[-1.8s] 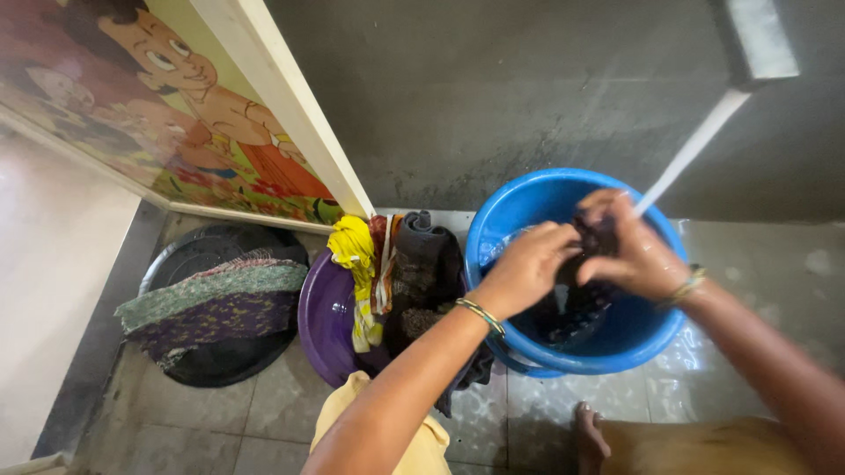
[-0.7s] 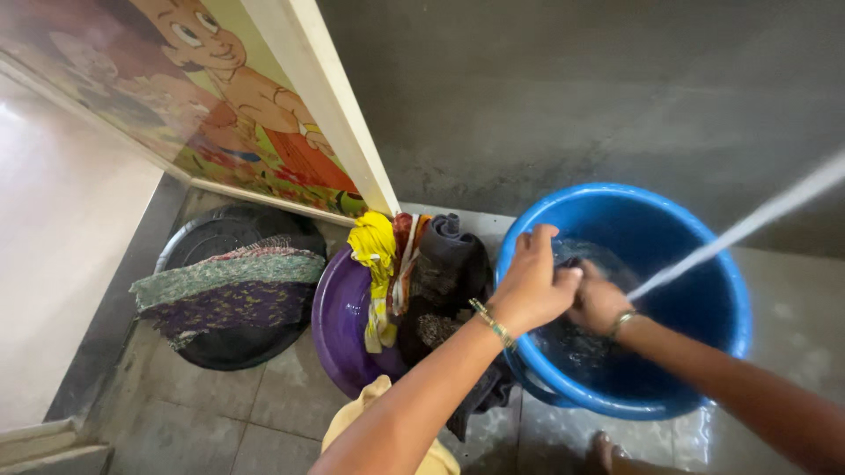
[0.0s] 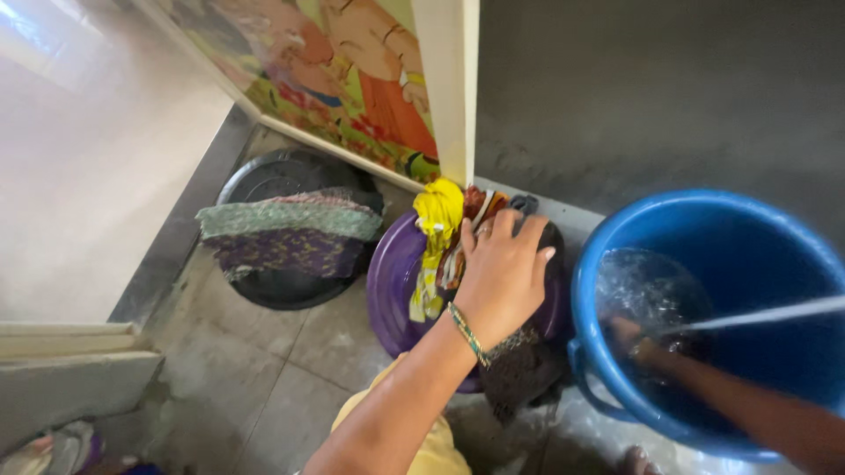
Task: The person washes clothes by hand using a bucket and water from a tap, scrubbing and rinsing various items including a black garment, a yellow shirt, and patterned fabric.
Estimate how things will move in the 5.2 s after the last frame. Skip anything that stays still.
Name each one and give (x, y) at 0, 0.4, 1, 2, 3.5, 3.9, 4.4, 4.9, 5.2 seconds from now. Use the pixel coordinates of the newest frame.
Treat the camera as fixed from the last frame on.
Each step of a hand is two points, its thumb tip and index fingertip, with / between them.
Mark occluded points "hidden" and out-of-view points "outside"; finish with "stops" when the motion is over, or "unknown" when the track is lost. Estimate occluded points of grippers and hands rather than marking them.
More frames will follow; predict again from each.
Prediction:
black garment with gold pattern: (636, 336) (700, 319) (556, 219) (479, 327) stops
green and purple patterned cloth: (291, 235) (291, 235) (291, 235) (291, 235) (258, 86) outside (682, 326) stops
left hand: (548, 257)/(545, 224) (533, 239)/(530, 207) (405, 192)/(395, 171) (315, 302)/(302, 233) (321, 23)/outside outside/(802, 23) (631, 293)/(646, 248) (627, 271)/(641, 230) (620, 275)/(639, 230)
right hand: (609, 350)/(598, 329) (736, 329)/(718, 291) (731, 199)/(749, 157) (581, 437)/(542, 399) (580, 265)/(649, 119) outside (835, 313)/(836, 312) outside (775, 287)/(771, 267)

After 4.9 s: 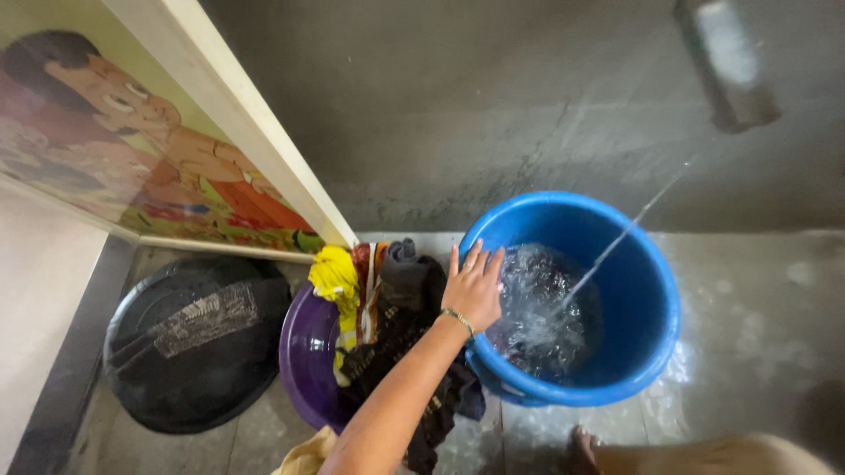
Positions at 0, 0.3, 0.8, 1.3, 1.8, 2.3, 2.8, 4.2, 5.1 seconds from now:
green and purple patterned cloth: (539, 323) (539, 323) (536, 305) (537, 299) (528, 310) (559, 299) (561, 318) (595, 306) (608, 303)
left hand: (499, 285)/(498, 247) (496, 289)/(496, 247) (488, 288)/(492, 248) (486, 285)/(496, 252) (520, 295)/(494, 250) (545, 320)/(531, 288) (536, 285)/(536, 283) (573, 297)/(549, 274) (535, 288)/(541, 265)
right hand: (707, 199)/(702, 180) (605, 263)/(598, 248) (536, 340)/(522, 324) (513, 286)/(509, 276) (523, 308)/(513, 298) (584, 247)/(581, 241) (577, 315)/(572, 247) (615, 258)/(624, 237) (627, 267)/(635, 254)

